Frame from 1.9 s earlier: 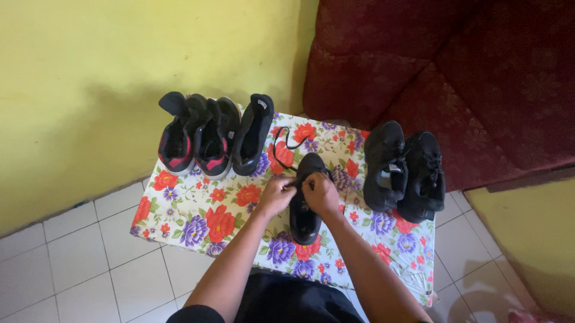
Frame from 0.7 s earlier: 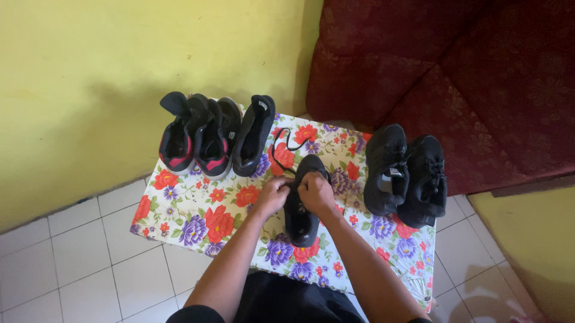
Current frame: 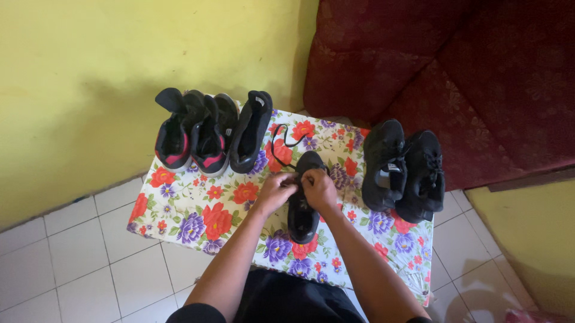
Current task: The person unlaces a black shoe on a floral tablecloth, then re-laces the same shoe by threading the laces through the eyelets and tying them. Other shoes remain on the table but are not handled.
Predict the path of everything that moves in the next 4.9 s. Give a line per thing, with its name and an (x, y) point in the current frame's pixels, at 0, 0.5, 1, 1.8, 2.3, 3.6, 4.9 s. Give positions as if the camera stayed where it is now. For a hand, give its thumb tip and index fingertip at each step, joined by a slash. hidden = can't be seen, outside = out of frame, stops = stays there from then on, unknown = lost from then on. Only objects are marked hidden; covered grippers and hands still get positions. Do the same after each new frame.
black shoelace: (286, 164) (288, 165) (290, 165) (284, 167) (282, 184) (288, 165) (283, 199)
left hand: (294, 185)/(297, 175) (288, 176)/(292, 173) (284, 180)/(280, 177) (285, 183)/(282, 183) (242, 197)/(231, 199) (291, 173)/(291, 171) (307, 159)/(301, 149)
right hand: (305, 180)/(306, 177) (309, 187)/(313, 174) (308, 191)/(318, 173) (315, 194)/(329, 174) (321, 191)/(334, 181) (318, 190)/(329, 180) (311, 155)/(302, 161)

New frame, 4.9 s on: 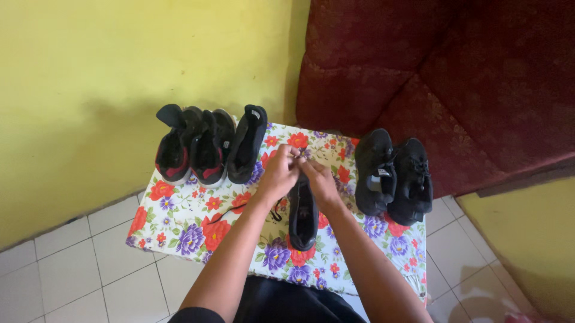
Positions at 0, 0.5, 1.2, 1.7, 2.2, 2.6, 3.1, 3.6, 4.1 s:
black shoelace: (279, 203) (285, 171) (286, 188) (283, 195) (257, 200) (263, 201) stops
left hand: (300, 164)/(295, 154) (270, 177)/(275, 175) (299, 170)/(299, 170) (298, 163)/(300, 164) (305, 180)/(303, 179) (306, 185)/(303, 183) stops
right hand: (304, 160)/(296, 166) (331, 144)/(322, 149) (322, 146)/(315, 145) (306, 154)/(299, 156) (304, 194)/(310, 183) (318, 190)/(315, 183) stops

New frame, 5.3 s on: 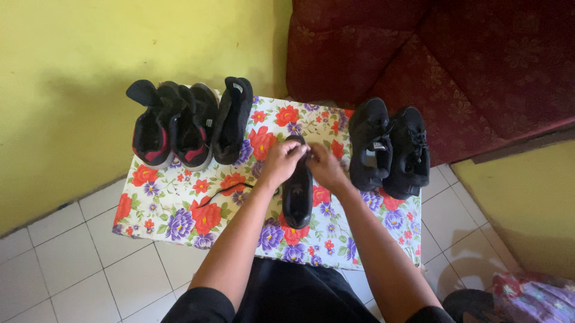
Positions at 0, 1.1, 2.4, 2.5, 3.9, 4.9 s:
black shoelace: (252, 187) (277, 188) (308, 153) (311, 130) (283, 168) (244, 184)
left hand: (304, 148)/(304, 151) (302, 141)/(308, 146) (317, 127)/(312, 122) (315, 128)/(311, 126) (282, 176)/(285, 168) (283, 169)/(286, 164)
right hand: (308, 158)/(306, 149) (303, 170)/(302, 156) (318, 112)/(307, 111) (326, 106)/(316, 106) (294, 169)/(297, 166) (297, 171)/(296, 167)

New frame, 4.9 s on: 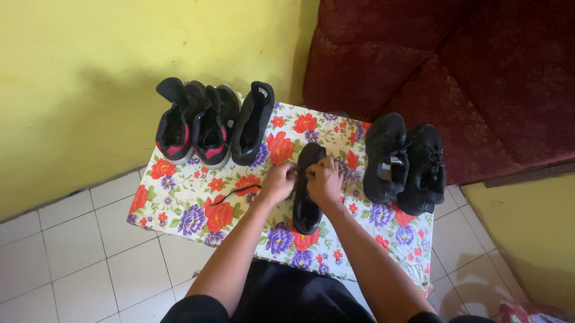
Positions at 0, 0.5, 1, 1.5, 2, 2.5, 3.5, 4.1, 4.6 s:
black shoelace: (256, 186) (288, 184) (257, 184) (285, 182) (286, 199) (284, 183) (255, 172) (258, 169) (282, 182)
left hand: (295, 173)/(298, 169) (282, 165)/(283, 168) (301, 172)/(298, 167) (273, 190)/(269, 169) (300, 174)/(298, 173) (268, 192)/(265, 191) (295, 166)/(290, 166) (296, 174)/(291, 178) (288, 156)/(288, 165)
right hand: (309, 177)/(308, 172) (314, 177)/(314, 168) (313, 177)/(314, 168) (315, 178)/(315, 169) (317, 176)/(330, 169) (319, 177)/(330, 172) (316, 180)/(330, 170) (316, 181)/(330, 171) (316, 174)/(333, 161)

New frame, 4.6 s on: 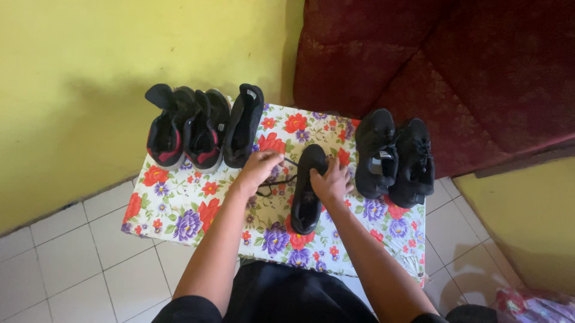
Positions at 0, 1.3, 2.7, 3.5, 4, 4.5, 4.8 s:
black low-top shoe: (308, 189) (310, 205) (314, 191) stops
black shoelace: (279, 182) (281, 199) (275, 181) (279, 176) (277, 176) (278, 174) (272, 183)
left hand: (283, 157)/(284, 165) (254, 87)/(270, 90) (316, 178)/(313, 178) (318, 175)/(316, 176) (316, 178)/(313, 179) (317, 176)/(314, 174) (315, 178)/(312, 174)
right hand: (312, 173)/(328, 160) (315, 134)/(319, 129) (327, 184)/(326, 177) (327, 182)/(325, 176) (320, 184)/(321, 178) (324, 175)/(322, 173) (332, 161)/(332, 161)

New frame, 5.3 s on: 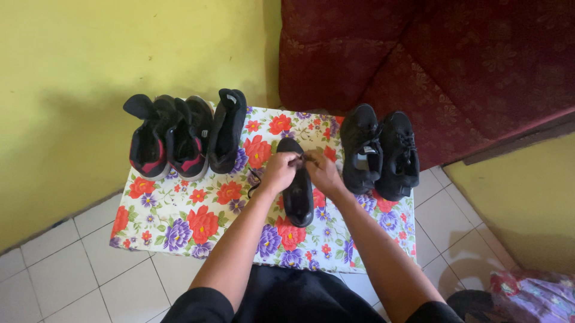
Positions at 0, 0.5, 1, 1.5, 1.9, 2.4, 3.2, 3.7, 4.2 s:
black shoelace: (300, 160) (304, 156) (305, 160) (299, 155) (308, 148) (313, 156) (305, 156) (296, 164) (296, 172)
left hand: (301, 161)/(302, 157) (308, 150)/(313, 152) (297, 173)/(300, 165) (302, 162)/(297, 162) (305, 147)/(303, 145) (295, 182)/(290, 166) (276, 142)/(277, 152) (240, 97)/(247, 112) (238, 88)/(248, 90)
right hand: (307, 162)/(305, 155) (298, 170)/(304, 168) (302, 155)/(306, 158) (299, 179)/(298, 164) (302, 168)/(308, 171) (313, 158)/(309, 166) (323, 134)/(314, 143) (350, 84)/(336, 95) (373, 64)/(363, 61)

